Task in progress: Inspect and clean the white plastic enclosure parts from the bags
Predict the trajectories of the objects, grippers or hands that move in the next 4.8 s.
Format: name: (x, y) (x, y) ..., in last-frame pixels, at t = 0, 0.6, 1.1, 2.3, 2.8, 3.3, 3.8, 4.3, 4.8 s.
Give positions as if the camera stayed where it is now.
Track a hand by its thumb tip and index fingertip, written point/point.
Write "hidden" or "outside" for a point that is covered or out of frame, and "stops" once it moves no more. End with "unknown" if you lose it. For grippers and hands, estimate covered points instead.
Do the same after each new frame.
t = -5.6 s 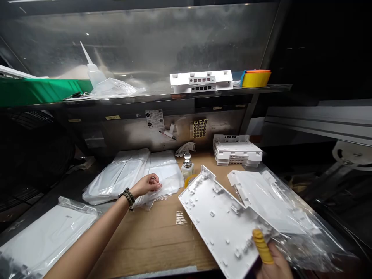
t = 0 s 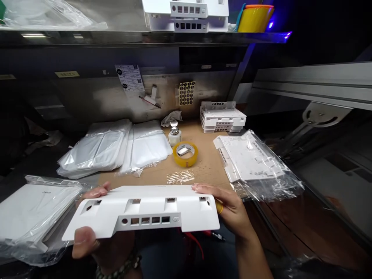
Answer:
white plastic enclosure cover: (145, 211) (151, 209) (160, 207) (137, 200) (137, 200) (137, 200) (134, 198) (133, 199) (146, 195)
small white wipe: (183, 150) (183, 150) (183, 150) (180, 150) (184, 142) (164, 184) (149, 193) (131, 213) (189, 186)
left hand: (73, 231)/(104, 197) (89, 215)/(106, 196) unknown
right hand: (206, 198)/(198, 191) (207, 197)/(199, 189) (212, 198)/(204, 189) (186, 150)/(182, 149) (184, 147)/(184, 143) (176, 186)/(168, 175) (157, 195)/(151, 192) (145, 211)/(140, 209) (190, 194)/(194, 180)

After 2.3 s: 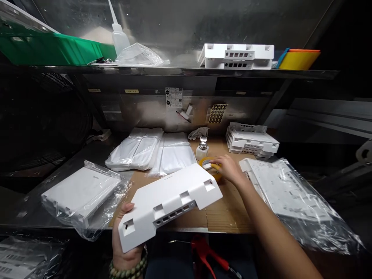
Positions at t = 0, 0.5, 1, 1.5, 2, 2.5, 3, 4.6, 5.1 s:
white plastic enclosure cover: (167, 203) (167, 203) (167, 204) (168, 201) (168, 201) (176, 200) (166, 201) hidden (169, 200)
small white wipe: (207, 165) (214, 159) (203, 194) (189, 199) (177, 213) (225, 203) (173, 215) (151, 242) (149, 250)
right hand: (213, 166)/(209, 165) (213, 163)/(213, 159) (211, 199)/(207, 187) (193, 203)/(190, 199) (185, 215)/(181, 211) (223, 212)/(228, 198) (180, 220)/(176, 220) (163, 247)/(157, 242) (162, 251)/(154, 246)

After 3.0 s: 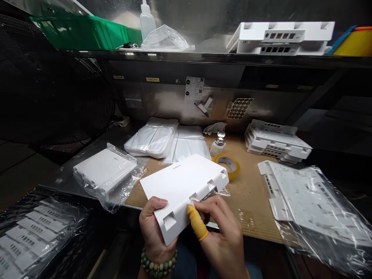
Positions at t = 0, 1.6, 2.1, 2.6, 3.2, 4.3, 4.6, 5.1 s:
white plastic enclosure cover: (181, 190) hidden (184, 189) (191, 190) (201, 200) (219, 208) (224, 207) (232, 207)
small white wipe: (191, 205) (170, 225) (167, 232) (228, 226) (257, 196) (289, 208) (287, 209) (307, 227)
right hand: (196, 211)/(192, 210) (178, 233)/(173, 227) (176, 236)/(169, 230) (232, 238)/(227, 220) (258, 200)/(255, 194) (299, 210)/(280, 204) (293, 208)/(275, 206) (310, 224)/(297, 224)

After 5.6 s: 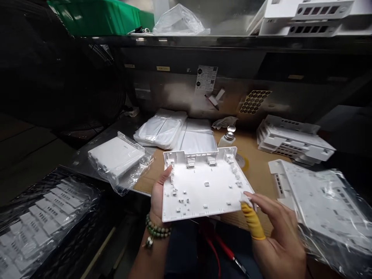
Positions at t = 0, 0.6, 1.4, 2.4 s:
white plastic enclosure cover: (205, 186) (195, 188) (188, 184) (199, 201)
small white wipe: (246, 199) (181, 226) (253, 195) (268, 175)
left hand: (174, 167)/(193, 163) (182, 176)/(193, 170) (165, 172)/(172, 159) (171, 186)/(173, 179)
right hand: (258, 217)/(250, 200) (189, 233)/(181, 227) (264, 209)/(252, 197) (282, 184)/(273, 173)

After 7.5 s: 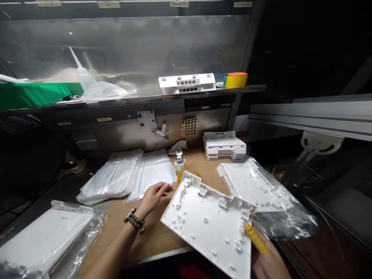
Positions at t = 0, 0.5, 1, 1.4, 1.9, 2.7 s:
white plastic enclosure cover: (209, 223) (233, 214) (203, 201) (177, 192) (180, 191) (191, 191)
left hand: (169, 187)/(171, 190) (158, 184)/(158, 179) (159, 182)/(158, 180) (161, 180)/(159, 180) (150, 177)/(162, 163) (154, 186)/(173, 166)
right hand: (245, 229)/(240, 221) (272, 233)/(268, 222) (223, 214)/(222, 208) (190, 206)/(189, 196) (192, 204)/(192, 198) (204, 199)/(206, 194)

